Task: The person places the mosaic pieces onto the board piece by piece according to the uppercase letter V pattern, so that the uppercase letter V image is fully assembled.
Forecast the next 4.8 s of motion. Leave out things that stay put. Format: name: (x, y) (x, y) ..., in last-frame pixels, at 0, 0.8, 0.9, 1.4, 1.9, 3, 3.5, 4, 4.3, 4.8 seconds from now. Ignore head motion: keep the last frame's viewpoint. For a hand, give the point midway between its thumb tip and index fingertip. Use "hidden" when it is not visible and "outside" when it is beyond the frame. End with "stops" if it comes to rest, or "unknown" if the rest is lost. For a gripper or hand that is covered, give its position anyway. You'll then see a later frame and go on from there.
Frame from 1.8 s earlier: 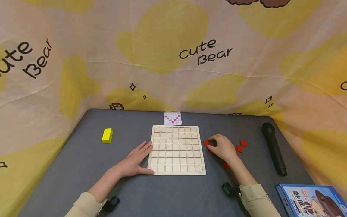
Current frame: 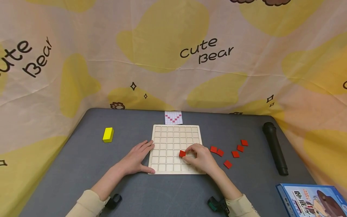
red square mosaic tile: (182, 154) (178, 159) stops
red square mosaic tile: (214, 149) (214, 149) (214, 149) (214, 149) (214, 149) (213, 149) (202, 147) (186, 149) (177, 150) (170, 153)
right hand: (183, 156) (178, 161) (178, 161) (182, 157) (204, 149) (213, 150) (202, 150) (185, 151) (176, 152) (170, 154)

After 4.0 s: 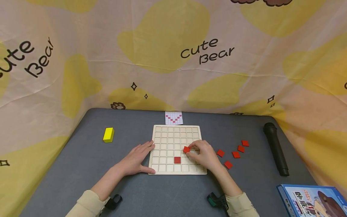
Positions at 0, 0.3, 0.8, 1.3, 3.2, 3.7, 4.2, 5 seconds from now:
red square mosaic tile: (187, 149) (177, 151) (171, 153) stops
red square mosaic tile: (221, 153) (221, 153) (221, 153) (221, 153) (215, 151) (214, 151) (208, 148) (182, 149)
right hand: (186, 152) (177, 152) (171, 154) (170, 154) (213, 152) (214, 152) (207, 150) (181, 151)

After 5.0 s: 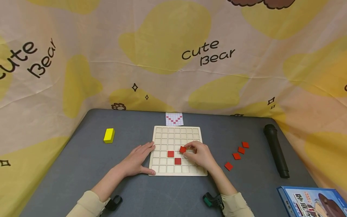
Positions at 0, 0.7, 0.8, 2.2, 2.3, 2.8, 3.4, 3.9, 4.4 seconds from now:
red square mosaic tile: (183, 149) (167, 147) stops
red square mosaic tile: (246, 145) (246, 145) (246, 145) (246, 145) (246, 145) (246, 145) (246, 145) (245, 145) (236, 144)
right hand: (182, 151) (166, 148) (164, 148) (177, 145) (181, 144) (205, 145) (239, 141) (241, 141) (236, 143)

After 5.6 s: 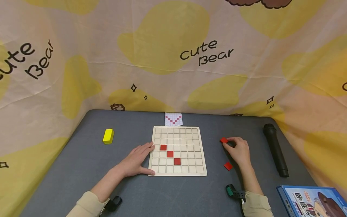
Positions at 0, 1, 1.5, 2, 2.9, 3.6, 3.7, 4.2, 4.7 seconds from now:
red square mosaic tile: (223, 140) (195, 141) (181, 144) (167, 143) (158, 141) stops
right hand: (224, 142) (195, 143) (181, 145) (166, 144) (157, 141) (157, 140) (158, 140) (178, 141) (209, 146)

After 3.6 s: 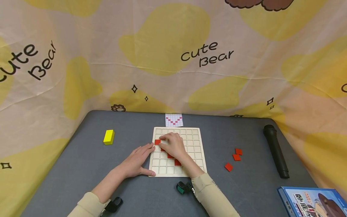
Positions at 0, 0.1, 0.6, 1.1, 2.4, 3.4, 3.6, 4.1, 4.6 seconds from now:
red square mosaic tile: (229, 167) (229, 167) (229, 167) hidden (222, 162) (202, 157) (197, 156) (186, 155) (185, 155)
right hand: (158, 141) (159, 141) (179, 141) (209, 147) (222, 165) (201, 159) (196, 158) (186, 157) (185, 156)

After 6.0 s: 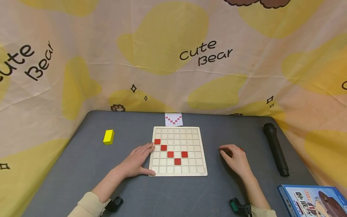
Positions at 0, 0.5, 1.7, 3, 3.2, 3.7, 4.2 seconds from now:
red square mosaic tile: hidden hidden (223, 154) (198, 149) (194, 148) (192, 147) (191, 147)
right hand: (219, 151) (231, 152) (223, 156) (197, 151) (195, 150) (192, 149) (190, 148)

